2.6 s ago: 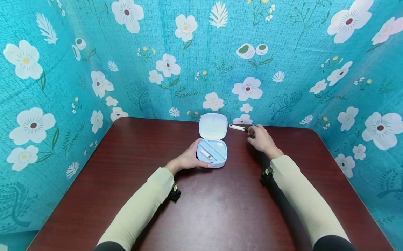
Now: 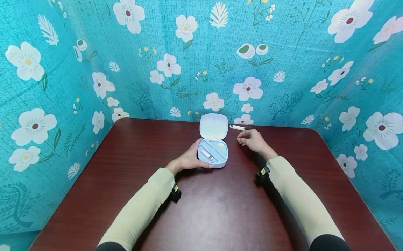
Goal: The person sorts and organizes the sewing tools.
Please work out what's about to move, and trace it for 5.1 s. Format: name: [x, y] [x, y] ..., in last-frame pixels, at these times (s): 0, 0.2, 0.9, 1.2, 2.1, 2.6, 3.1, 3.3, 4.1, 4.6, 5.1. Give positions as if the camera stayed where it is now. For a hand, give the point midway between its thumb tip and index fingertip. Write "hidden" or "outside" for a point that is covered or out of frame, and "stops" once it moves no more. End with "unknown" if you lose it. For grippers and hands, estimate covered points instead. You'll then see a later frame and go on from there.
small gold thimble ring: [240, 141] [237, 141] [227, 143] [226, 143] [222, 146] stops
right hand: [242, 138] [239, 139] [230, 142] [229, 144] [223, 147] [223, 146] [228, 138] [231, 137] [243, 128] stops

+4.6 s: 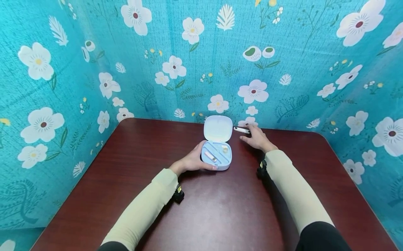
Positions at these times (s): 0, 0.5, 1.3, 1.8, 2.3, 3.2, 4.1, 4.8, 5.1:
white and black thread snips: [244, 130] [244, 132] [241, 134] [241, 135] [242, 134] [227, 147] [217, 151] [217, 152] [222, 155]
right hand: [247, 131] [249, 133] [246, 137] [245, 137] [247, 136] [233, 150] [223, 155] [223, 154] [227, 148]

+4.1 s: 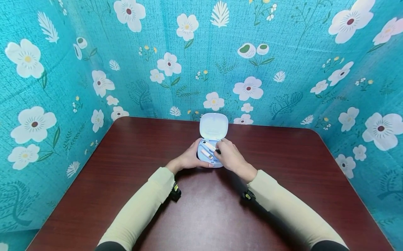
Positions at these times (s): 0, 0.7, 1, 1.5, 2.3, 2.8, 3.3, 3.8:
pale blue sewing box lid: [213, 126] [213, 126] [213, 126] [213, 126] [214, 127] [214, 136] [213, 146] [213, 148]
left hand: [213, 152] [213, 151] [212, 150] [206, 130] [208, 125] [210, 137] [210, 147] [209, 148]
right hand: [219, 152] [219, 152] [223, 146] [233, 123] [230, 125] [229, 139] [228, 151] [226, 152]

